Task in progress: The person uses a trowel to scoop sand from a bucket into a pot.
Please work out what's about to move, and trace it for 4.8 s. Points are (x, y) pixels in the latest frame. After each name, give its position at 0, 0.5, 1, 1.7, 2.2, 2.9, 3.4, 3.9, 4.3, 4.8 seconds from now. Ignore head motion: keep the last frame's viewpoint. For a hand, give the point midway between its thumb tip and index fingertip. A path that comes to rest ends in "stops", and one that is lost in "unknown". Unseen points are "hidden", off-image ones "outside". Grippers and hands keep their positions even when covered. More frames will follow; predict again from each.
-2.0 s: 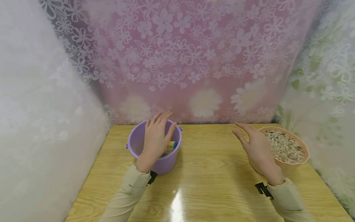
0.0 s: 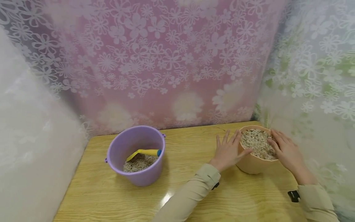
peach flower pot filled with sand: (257, 149) (257, 149) (257, 150) (252, 152) (248, 152) (241, 153) (235, 153) (229, 153) stops
right hand: (273, 134) (277, 133) (276, 133) (271, 135) (266, 135) (258, 136) (251, 136) (245, 136) (245, 136) (250, 139)

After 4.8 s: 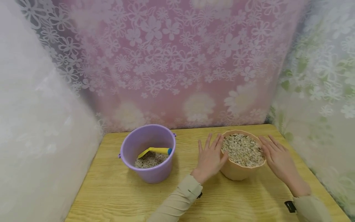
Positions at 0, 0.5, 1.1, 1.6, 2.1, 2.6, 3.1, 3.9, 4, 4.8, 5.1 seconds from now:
peach flower pot filled with sand: (241, 155) (239, 155) (233, 155) (226, 156) (219, 158) (214, 159) (212, 158) (210, 159) (210, 159) (207, 156) (207, 156)
right hand: (263, 142) (260, 143) (255, 143) (247, 144) (241, 145) (236, 146) (232, 145) (231, 142) (231, 142) (204, 139) (180, 144)

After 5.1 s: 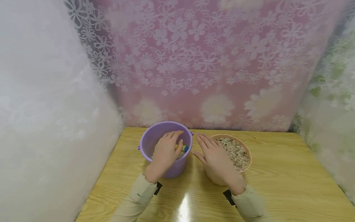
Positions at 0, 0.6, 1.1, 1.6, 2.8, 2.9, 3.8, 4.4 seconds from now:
yellow trowel with blue handle tip: (181, 148) (181, 146) (170, 136) (156, 136) (160, 140) (161, 141) (162, 140) (168, 148)
left hand: (187, 137) (189, 148) (176, 140) (159, 132) (156, 138) (157, 138) (158, 138) (164, 143)
right hand: (198, 143) (184, 145) (184, 144) (184, 145) (186, 147) stops

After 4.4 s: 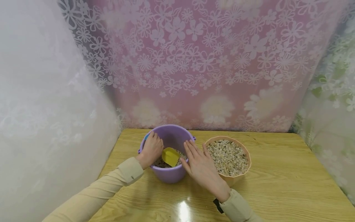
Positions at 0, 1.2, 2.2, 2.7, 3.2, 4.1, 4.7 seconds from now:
yellow trowel with blue handle tip: (165, 152) (158, 144) (162, 150) (165, 152) (167, 154) (169, 152) (168, 150)
left hand: (162, 145) (156, 138) (158, 144) (161, 146) (165, 151) (166, 147) (165, 144)

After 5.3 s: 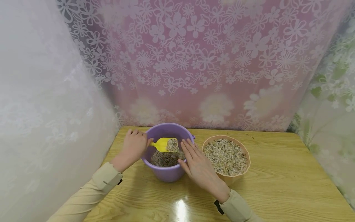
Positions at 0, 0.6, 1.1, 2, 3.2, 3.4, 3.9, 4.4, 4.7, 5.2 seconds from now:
yellow trowel with blue handle tip: (156, 145) (154, 145) (155, 145) (162, 140) (206, 142) (209, 144) (217, 146) (216, 148) (212, 147) (206, 138)
left hand: (151, 141) (148, 143) (148, 143) (156, 138) (199, 136) (204, 138) (213, 141) (214, 143) (210, 138) (202, 128)
right hand: (184, 151) (186, 152) (216, 149) (243, 152) stops

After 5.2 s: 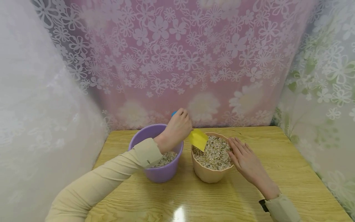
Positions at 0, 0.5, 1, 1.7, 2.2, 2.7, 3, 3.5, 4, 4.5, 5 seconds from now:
yellow trowel with blue handle tip: (194, 135) (180, 131) (158, 133) (150, 141) (150, 147) (156, 149) (158, 149) (160, 149) (160, 153) (159, 152) (156, 147)
left hand: (189, 126) (174, 127) (153, 130) (145, 135) (150, 136) (158, 142) (158, 140) (159, 142) (158, 146) (157, 147) (151, 144)
right hand: (231, 148) (231, 147) (212, 146) (175, 150) stops

